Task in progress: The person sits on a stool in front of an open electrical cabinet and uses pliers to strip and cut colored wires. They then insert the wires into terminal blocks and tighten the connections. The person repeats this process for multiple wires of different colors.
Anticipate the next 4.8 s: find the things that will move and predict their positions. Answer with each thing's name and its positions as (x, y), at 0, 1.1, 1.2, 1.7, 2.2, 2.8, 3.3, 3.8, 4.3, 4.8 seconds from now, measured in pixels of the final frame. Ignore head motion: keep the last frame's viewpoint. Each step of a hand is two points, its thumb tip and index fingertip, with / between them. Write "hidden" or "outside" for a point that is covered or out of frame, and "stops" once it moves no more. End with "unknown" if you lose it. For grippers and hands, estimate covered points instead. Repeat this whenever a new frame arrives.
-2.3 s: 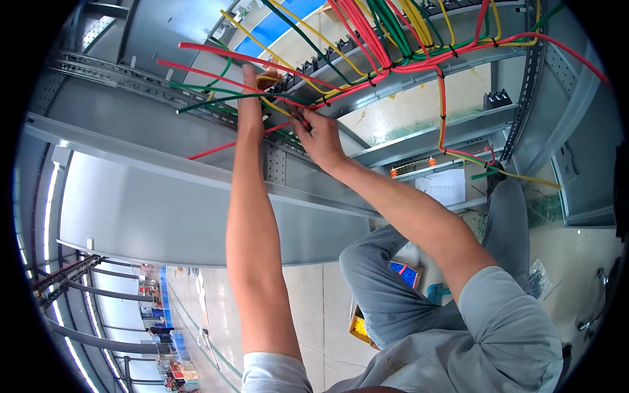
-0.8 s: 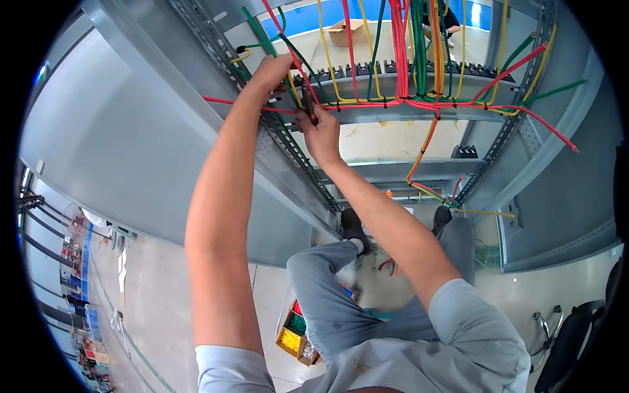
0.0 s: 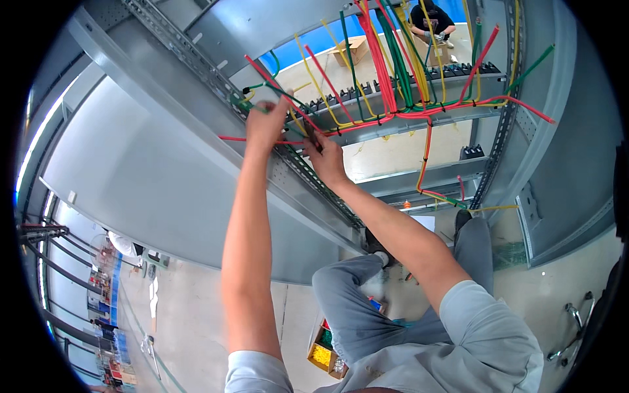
dark-handled cutting pliers: (313, 138) (311, 140) (308, 142) (309, 134) (331, 142) (323, 120) (319, 127) (315, 130) (313, 122) (321, 117)
yellow wire: (296, 122) (294, 124) (290, 125) (266, 104) (288, 101) (302, 121) (305, 120) (304, 119) (301, 130) (292, 128)
green wire: (251, 107) (247, 196) (247, 196) (247, 196) (247, 196) (247, 196) (247, 196) (247, 196) (247, 196) (248, 131)
left hand: (289, 98)/(281, 110) (293, 90)/(303, 96) (290, 92)/(298, 96) (268, 110)/(271, 98) (285, 110)/(294, 99) (297, 138)/(306, 125) (301, 144)/(310, 132) (302, 143)/(311, 134) (302, 146)/(310, 132) (296, 138)/(294, 119)
right hand: (306, 141)/(308, 136) (307, 143)/(306, 141) (304, 145)/(303, 144) (303, 144)/(301, 141) (328, 155)/(328, 152) (352, 129)/(329, 93) (345, 131)/(320, 102) (328, 127)/(323, 104) (330, 124)/(333, 104) (311, 141)/(316, 130)

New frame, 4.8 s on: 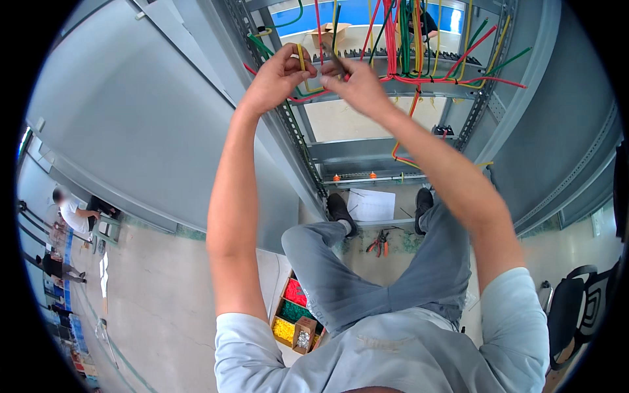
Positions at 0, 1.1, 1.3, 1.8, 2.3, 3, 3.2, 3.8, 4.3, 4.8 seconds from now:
dark-handled cutting pliers: (335, 61) (317, 48) (308, 49) (305, 42) (307, 35) (305, 42) (321, 51) (415, 255) (393, 223) (298, 77)
yellow wire: (303, 67) (307, 61) (299, 69) (300, 59) (299, 66) (304, 79) (301, 76) (299, 72) (295, 68) (283, 57)
green wire: (270, 54) (280, 94) (281, 99) (316, 60) (298, 52) (291, 42) (289, 40) (291, 43) (279, 44) (269, 50)
red wire: (252, 72) (273, 80) (267, 86) (288, 62) (282, 57) (290, 49) (287, 45) (264, 51) (267, 47) (260, 55)
left hand: (308, 75)/(309, 58) (309, 94)/(309, 101) (302, 106)/(293, 105) (303, 85)/(308, 81) (293, 78)/(305, 76) (299, 74)/(309, 71) (297, 74)/(307, 72) (298, 67)/(305, 67) (293, 64)/(301, 61) (291, 82)/(296, 66)
right hand: (323, 78)/(326, 72) (306, 62)/(311, 61) (301, 66)/(305, 63) (305, 60)/(299, 52) (298, 57)/(297, 48) (294, 56)/(294, 52) (309, 58)/(312, 66) (410, 264)/(411, 274) (400, 243)/(381, 238) (309, 95)/(283, 102)

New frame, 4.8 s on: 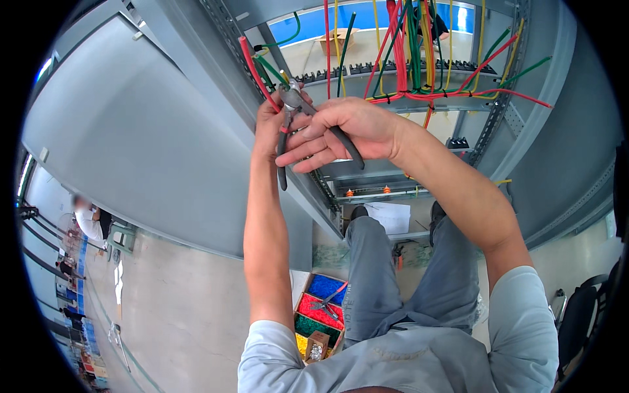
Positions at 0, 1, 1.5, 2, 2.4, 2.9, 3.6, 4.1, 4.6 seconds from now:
dark-handled cutting pliers: (298, 106) (288, 116) (297, 121) (300, 129) (289, 127) (291, 122) (362, 99) (332, 90) (301, 68)
yellow wire: (285, 78) hidden hidden hidden hidden hidden (300, 100) stops
green wire: (270, 70) (269, 96) (282, 105) (304, 107) (293, 102) (309, 116) (296, 111) (283, 73) (290, 111)
red wire: (258, 79) (252, 94) (260, 99) (273, 97) (262, 92) (266, 89) (271, 71) (275, 69) (265, 79)
left hand: (295, 105)/(300, 86) (275, 110)/(295, 101) (289, 114)/(302, 105) (303, 119)/(312, 108) (293, 119)/(302, 102) (303, 114)/(307, 100) (287, 85)/(295, 82) (282, 77)/(291, 68) (266, 80)/(278, 72)
right hand: (310, 128)/(284, 134) (287, 120)/(273, 122) (284, 127)/(278, 134) (280, 144)/(271, 143) (289, 132)/(267, 130) (275, 131)/(276, 146) (354, 118)/(351, 120) (328, 115)/(327, 103) (320, 80)/(330, 78)

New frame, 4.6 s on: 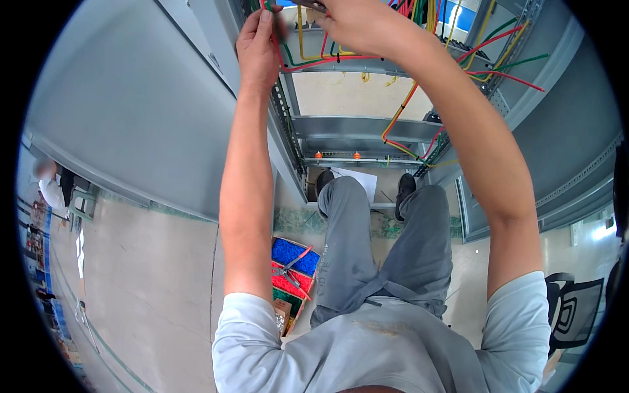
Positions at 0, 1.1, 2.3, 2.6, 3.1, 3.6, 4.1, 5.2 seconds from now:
dark-handled cutting pliers: (310, 4) (308, 3) (312, 3) outside (391, 77) (442, 219) (458, 223) (481, 182)
yellow wire: (300, 34) (300, 34) (300, 34) (300, 34) (300, 34) (300, 34) (300, 34) outside
green wire: (285, 47) (291, 20) (290, 33) (289, 40) (297, 32) (297, 32) (297, 32) hidden
red wire: (265, 12) (289, 3) outside outside (273, 36) (266, 38) stops
red wire: (324, 42) (324, 42) (324, 42) (324, 42) (324, 42) (324, 42) (319, 4) outside
left hand: (266, 13)/(278, 9) (291, 15)/(297, 6) (291, 17)/(302, 10) (289, 14)/(298, 6) (266, 13)/(274, 6) (289, 73)/(270, 63) (315, 29)/(301, 19) outside
right hand: (328, 17)/(336, 19) (334, 9)/outside (332, 4)/outside outside (376, 81)/(384, 76) (436, 222)/(428, 217) (453, 225)/(446, 215) (476, 192)/(471, 181)

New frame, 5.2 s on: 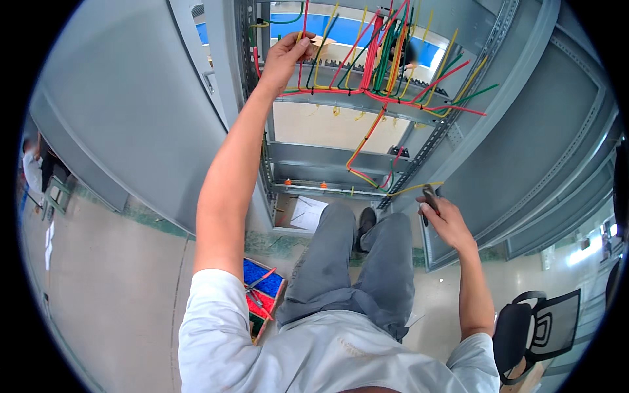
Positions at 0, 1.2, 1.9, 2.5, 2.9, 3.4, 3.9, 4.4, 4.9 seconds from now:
dark-handled cutting pliers: (430, 200) (327, 14) (327, 18) (329, 19) (334, 18) (334, 18) (336, 19) (371, 64) (403, 117)
yellow wire: (298, 39) (299, 38) (300, 40) (301, 39) (301, 40) (303, 39) (301, 39) (298, 37) (287, 47)
red wire: (303, 39) (303, 38) (304, 37) (306, 36) (306, 36) (308, 37) (307, 39) (300, 55) (306, 52)
left hand: (308, 39)/(316, 37) (309, 39)/(318, 31) (309, 40)/(318, 33) (310, 42)/(318, 33) (309, 41)/(318, 33) (310, 41)/(319, 34) (309, 41)/(319, 35) (308, 40)/(317, 34) (307, 47)/(298, 29)
right hand: (425, 208)/(422, 200) (348, 26)/(353, 28) (344, 23)/(351, 24) (334, 23)/(350, 23) (337, 23)/(353, 21) (345, 20)/(358, 18) (347, 24)/(354, 21) (341, 18)/(348, 16) (387, 127)/(392, 127)

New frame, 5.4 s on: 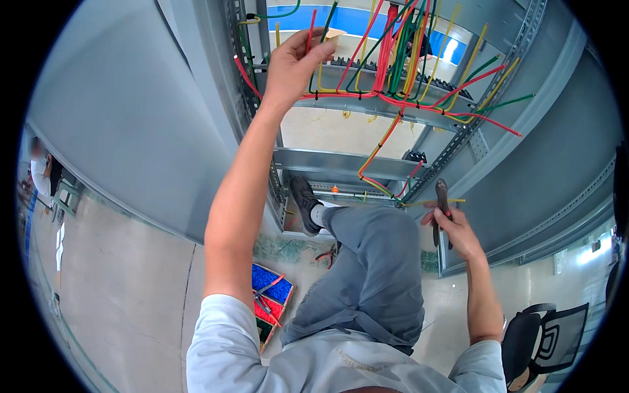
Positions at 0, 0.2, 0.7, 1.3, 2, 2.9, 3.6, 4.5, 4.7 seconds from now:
dark-handled cutting pliers: (441, 201) (431, 156) (348, 13) (335, 14) (337, 13) (344, 5) (402, 145) outside outside
red wire: (310, 41) (309, 33) (306, 26) (309, 29) (308, 26) (306, 23) (299, 25) stops
dark green wire: (323, 37) (317, 33) (312, 19) (317, 21) (317, 19) (313, 21) (309, 29) (318, 39) (320, 42)
yellow wire: (321, 67) (321, 67) (321, 67) (321, 67) (321, 67) (321, 67) (321, 67) (338, 23) (337, 24)
left hand: (327, 43)/(321, 30) (321, 35)/(328, 29) (316, 28)/(317, 16) (318, 30)/(318, 18) (319, 31)/(320, 19) (317, 27)/(317, 16) (334, 41)/(316, 25) (335, 42)/(332, 33) (337, 40)/(336, 31)
right hand: (435, 211)/(429, 205) (433, 168)/(429, 154) (385, 34)/(384, 18) (363, 27)/(373, 5) (363, 29)/(378, 9) (367, 8)/(378, 6) (394, 153)/(396, 162) (342, 21)/(348, 27) (340, 14)/(346, 19)

